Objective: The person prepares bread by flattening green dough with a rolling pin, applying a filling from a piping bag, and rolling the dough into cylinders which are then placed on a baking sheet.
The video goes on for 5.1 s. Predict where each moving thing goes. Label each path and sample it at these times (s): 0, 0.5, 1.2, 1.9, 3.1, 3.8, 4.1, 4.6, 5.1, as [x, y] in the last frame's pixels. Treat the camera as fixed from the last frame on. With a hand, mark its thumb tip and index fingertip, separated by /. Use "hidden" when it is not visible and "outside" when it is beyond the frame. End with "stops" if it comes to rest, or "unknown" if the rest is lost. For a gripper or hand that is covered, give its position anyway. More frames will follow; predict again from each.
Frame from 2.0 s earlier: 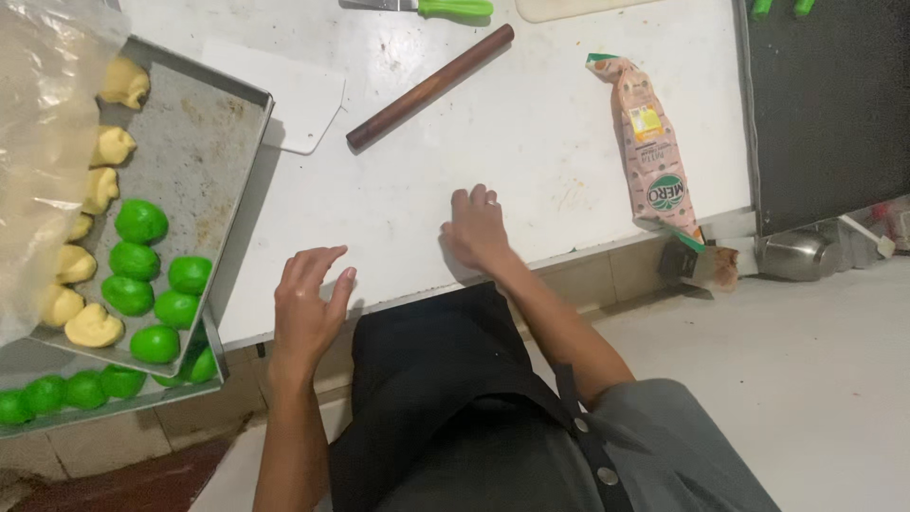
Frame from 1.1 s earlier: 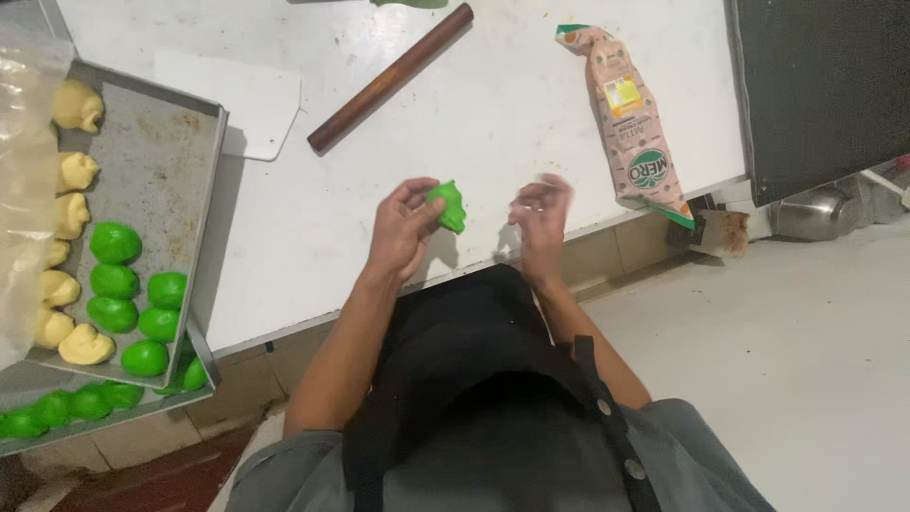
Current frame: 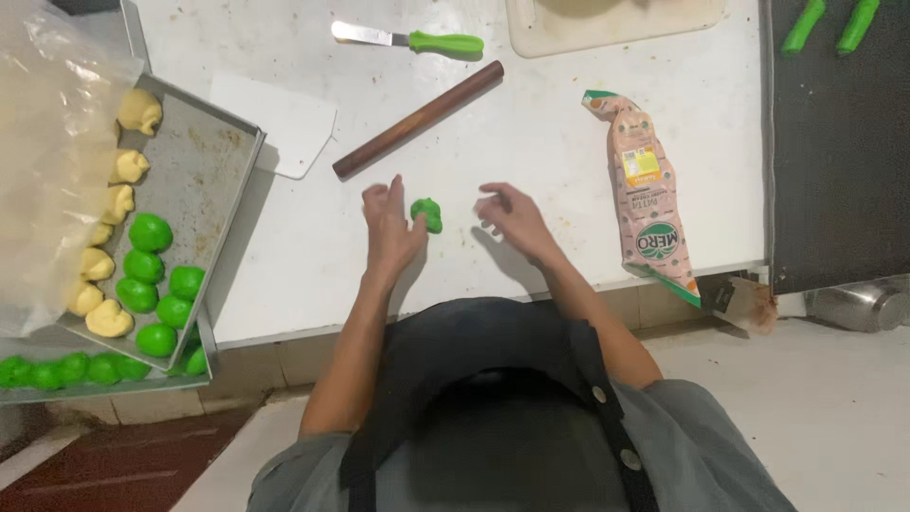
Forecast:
green dough piece: [427, 215] [445, 199] [436, 195] [441, 187] stops
wooden rolling pin: [418, 119] [418, 119] [418, 119] [461, 188] [442, 149] [445, 143] [440, 131] [443, 187] [445, 252]
left hand: [420, 218]/[398, 178] [430, 202]/[433, 197] [444, 249]/[439, 201] [411, 211]/[417, 187] [391, 115]/[388, 94] [409, 111]/[397, 100] [422, 106]/[397, 111] [415, 135]/[391, 98] [417, 261]/[411, 234]
right hand: [478, 209]/[480, 187] [451, 200]/[450, 182] [443, 238]/[440, 197] [511, 146]/[517, 160] [484, 81]/[503, 86] [477, 89]/[503, 91] [471, 109]/[498, 124] [481, 139]/[497, 124] [468, 259]/[481, 230]

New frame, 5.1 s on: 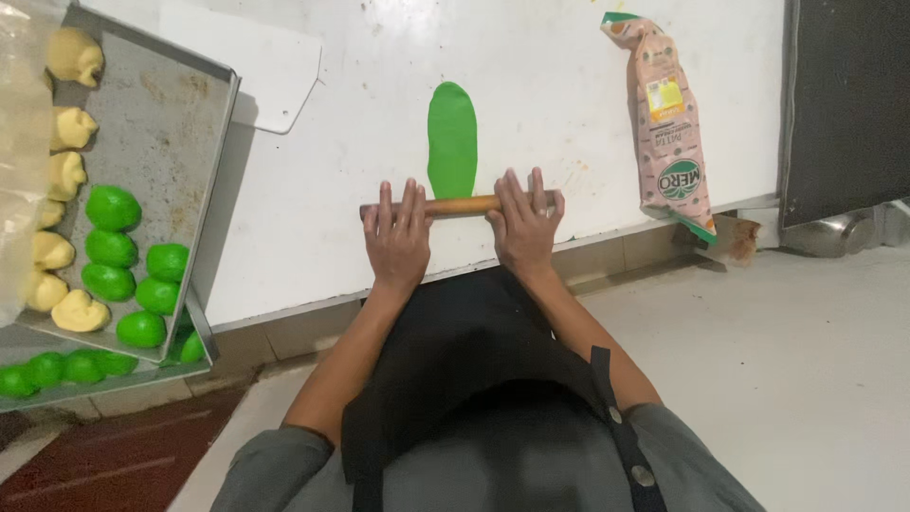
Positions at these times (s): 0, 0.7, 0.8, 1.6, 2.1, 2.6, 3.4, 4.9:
green dough piece: [452, 142] [452, 142] [452, 142] [452, 157] [468, 199] [458, 124] [455, 155] [456, 170]
wooden rolling pin: [461, 206] [450, 60] [450, 58] [444, 18] stops
left hand: [430, 218]/[422, 188] [417, 21]/[411, 0] [423, 63]/[418, 50] [439, 117]/[448, 107] [450, 199]/[460, 189] [447, 171]/[453, 156] [464, 225]/[451, 200] [527, 210]/[532, 187]
right hand: [487, 212]/[498, 179] [513, 8]/[522, 7] [487, 89]/[494, 79] [458, 121]/[460, 109] [478, 202]/[474, 178] [483, 157]/[473, 146] [471, 220]/[465, 205] [655, 123]/[662, 102]

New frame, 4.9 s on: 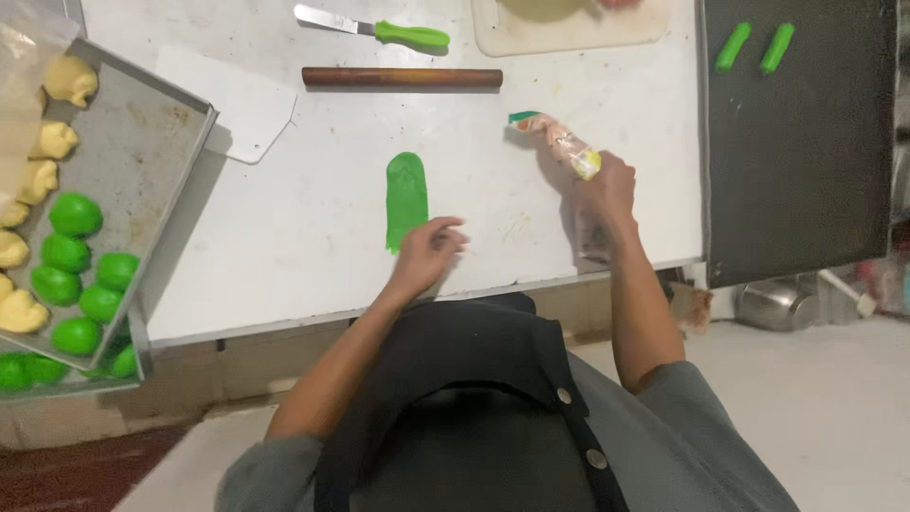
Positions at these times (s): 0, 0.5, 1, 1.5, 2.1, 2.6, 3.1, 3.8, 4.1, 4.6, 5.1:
pink piping bag: [591, 179] [519, 224] [497, 220] [503, 220] [500, 219] [505, 222] [507, 223] [514, 226] [514, 226] [514, 228] [544, 217]
left hand: [459, 243]/[465, 223] [517, 198]/[501, 198] [482, 189]/[486, 191] [488, 187]/[505, 187] [469, 187]/[490, 189] [476, 187]/[496, 189] [475, 189]/[493, 192] [498, 186]/[508, 189] [508, 186]/[517, 189] [514, 189]/[522, 190] [542, 185]/[544, 182]
right hand: [582, 180]/[588, 164] [516, 247]/[540, 234] [438, 203]/[432, 185] [421, 186]/[424, 155] [422, 179]/[422, 155] [426, 177]/[426, 155] [429, 178]/[428, 158] [432, 171]/[434, 156] [436, 178]/[437, 158] [434, 175]/[435, 158] [490, 161]/[497, 130]

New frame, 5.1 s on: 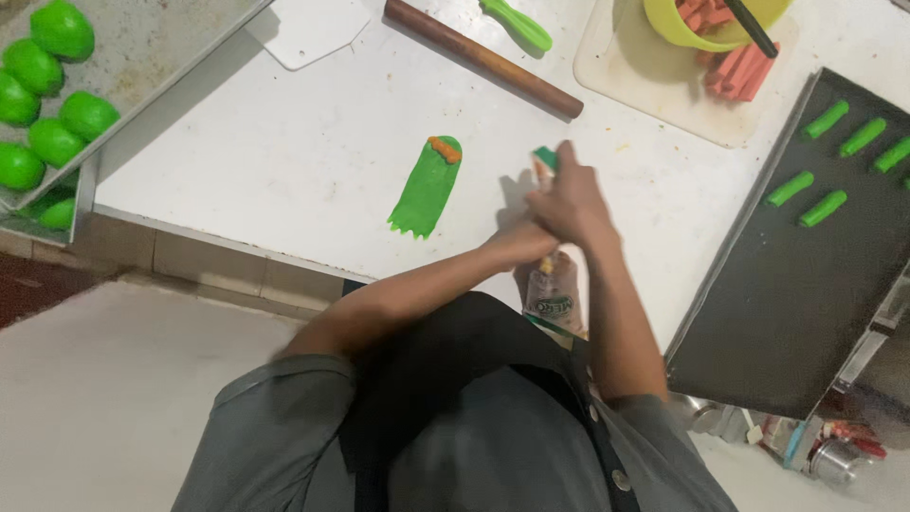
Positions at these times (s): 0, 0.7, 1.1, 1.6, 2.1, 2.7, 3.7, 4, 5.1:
pink piping bag: [549, 260] [601, 256] stops
left hand: [566, 236]/[567, 232] [441, 132]/[449, 139] [440, 127]/[442, 137] [438, 125]/[440, 128] [442, 121]/[441, 123] [438, 128]/[436, 131] [434, 160]/[440, 145] [429, 167]/[431, 158] [424, 158]/[426, 159]
right hand: [533, 196]/[553, 167] [456, 151]/[449, 144] [458, 144]/[456, 146] [461, 136]/[463, 138] [460, 131]/[460, 133] [462, 152]/[465, 147] [448, 168]/[452, 152] [444, 185]/[451, 161] [457, 186]/[456, 179]

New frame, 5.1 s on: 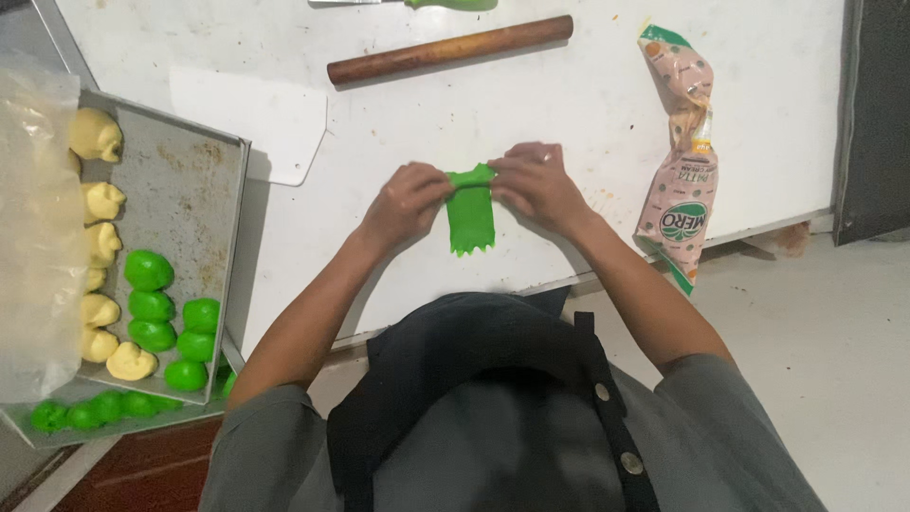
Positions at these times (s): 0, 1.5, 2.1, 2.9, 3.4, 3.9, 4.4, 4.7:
green dough piece: [471, 205] [473, 233] [473, 243] [472, 252] [467, 254] [469, 262] outside outside
left hand: [449, 189]/[452, 188] [452, 224]/[447, 188] [458, 234]/[464, 220] [455, 257]/[459, 243] [458, 269]/[458, 250] [421, 263]/[412, 234] [576, 222]/[566, 192] [650, 221]/[643, 185]
right hand: [494, 191]/[490, 182] [501, 216]/[496, 194] [490, 233]/[482, 219] [489, 254]/[484, 239] [476, 263]/[475, 245] [468, 266]/[472, 254] outside outside

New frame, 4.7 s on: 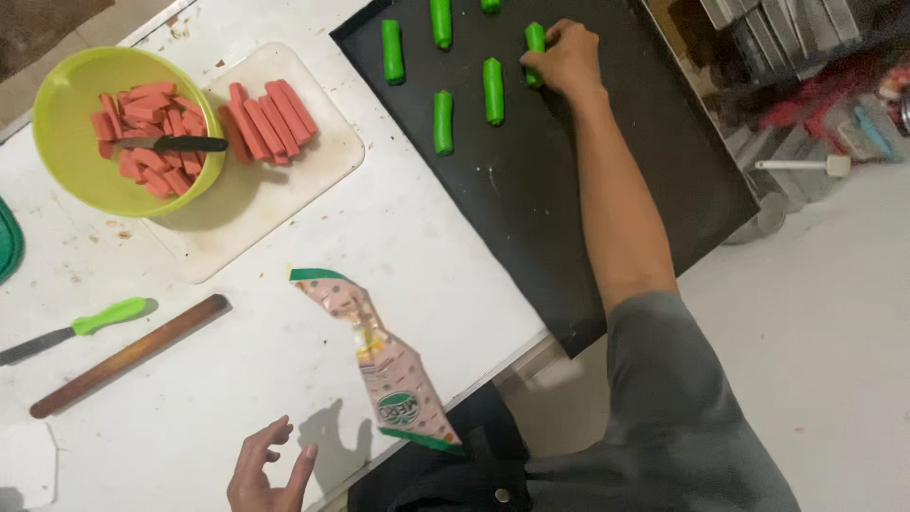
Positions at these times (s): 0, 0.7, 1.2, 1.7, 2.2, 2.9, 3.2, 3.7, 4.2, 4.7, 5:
green dough piece: [535, 54] [534, 49] [537, 48] [516, 94] hidden hidden hidden hidden hidden hidden hidden
green dough piece: outside outside outside outside outside outside outside [198, 478] [181, 494] [209, 462] [209, 462]
left hand: [311, 445]/[288, 420] [350, 415]/[328, 391] [328, 450]/[305, 429] [283, 498]/[259, 485] outside outside outside outside/[129, 491] outside outside outside
right hand: [524, 55]/[548, 45] [518, 46]/[550, 18] [531, 35]/[559, 12] [476, 101]/[531, 100] outside outside outside outside outside outside outside

